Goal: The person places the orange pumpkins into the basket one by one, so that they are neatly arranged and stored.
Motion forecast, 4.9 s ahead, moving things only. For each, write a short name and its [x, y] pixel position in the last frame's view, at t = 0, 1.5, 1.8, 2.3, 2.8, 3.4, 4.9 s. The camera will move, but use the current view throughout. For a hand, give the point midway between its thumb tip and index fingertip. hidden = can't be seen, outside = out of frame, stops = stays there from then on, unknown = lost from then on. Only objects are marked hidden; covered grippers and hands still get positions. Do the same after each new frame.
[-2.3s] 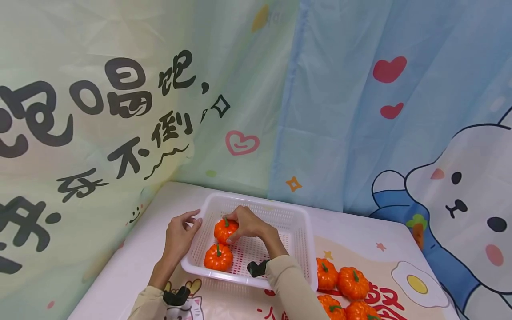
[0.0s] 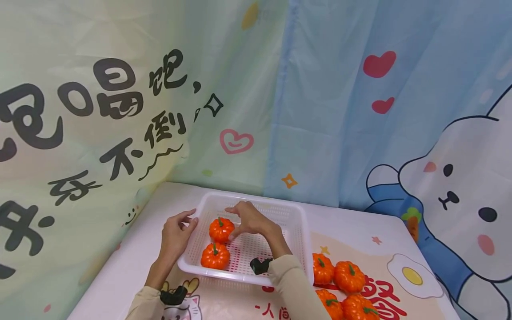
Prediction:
right hand: [234, 222] [281, 220] [292, 222] [306, 226] [320, 234] [323, 249] [323, 261]

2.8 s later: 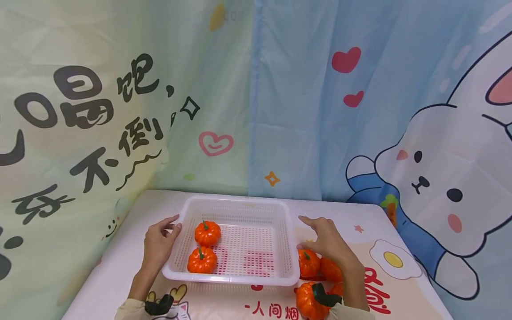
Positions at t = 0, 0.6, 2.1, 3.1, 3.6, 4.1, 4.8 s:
small orange pumpkin: [308, 262] [308, 262] [307, 262] [316, 248] [312, 241] [300, 237] [279, 241]
right hand: [303, 228] [307, 243] [307, 254] [319, 245] [314, 239] [301, 234] [282, 239]

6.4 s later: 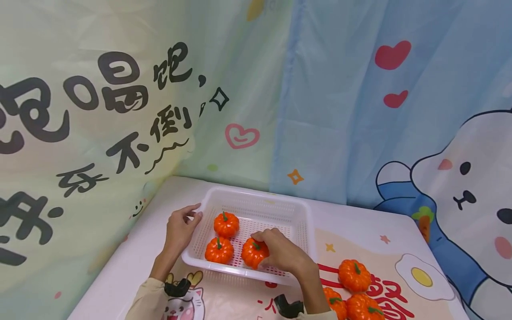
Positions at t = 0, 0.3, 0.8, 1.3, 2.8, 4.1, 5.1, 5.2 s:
right hand: [260, 249] [255, 251] [252, 254] [251, 255] [254, 254] [281, 243] [325, 245] [328, 246]

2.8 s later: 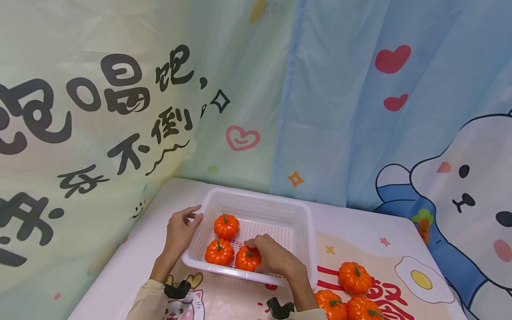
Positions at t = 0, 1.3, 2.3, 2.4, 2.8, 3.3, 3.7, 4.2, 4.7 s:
right hand: [254, 256] [282, 245] [325, 247] [328, 248] [338, 252] [345, 257] [351, 261] [356, 266] [355, 269]

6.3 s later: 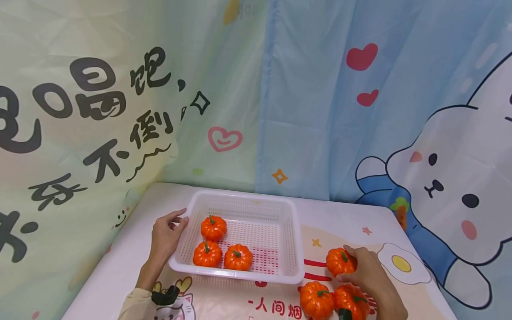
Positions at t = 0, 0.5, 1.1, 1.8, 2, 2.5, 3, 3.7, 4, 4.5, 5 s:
small orange pumpkin: [341, 262] [336, 259] [335, 255] [331, 252] [330, 251] [327, 247] [325, 244] [315, 241] [312, 239] [302, 238] [292, 235]
right hand: [343, 258] [338, 255] [337, 252] [333, 249] [332, 248] [330, 244] [327, 242] [318, 238] [314, 236] [306, 234] [296, 232]

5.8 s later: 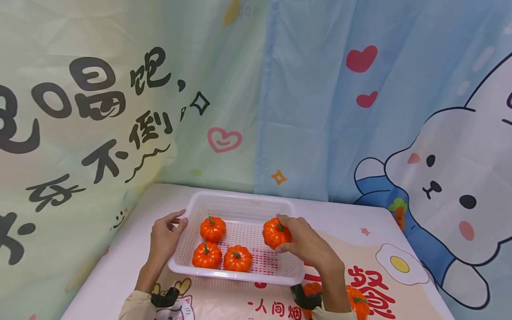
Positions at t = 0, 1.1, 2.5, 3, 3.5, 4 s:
small orange pumpkin: [278, 233] [265, 232] [253, 228] [250, 227] [249, 225] [246, 224]
right hand: [281, 231] [268, 230] [258, 225] [255, 225] [253, 223] [251, 221]

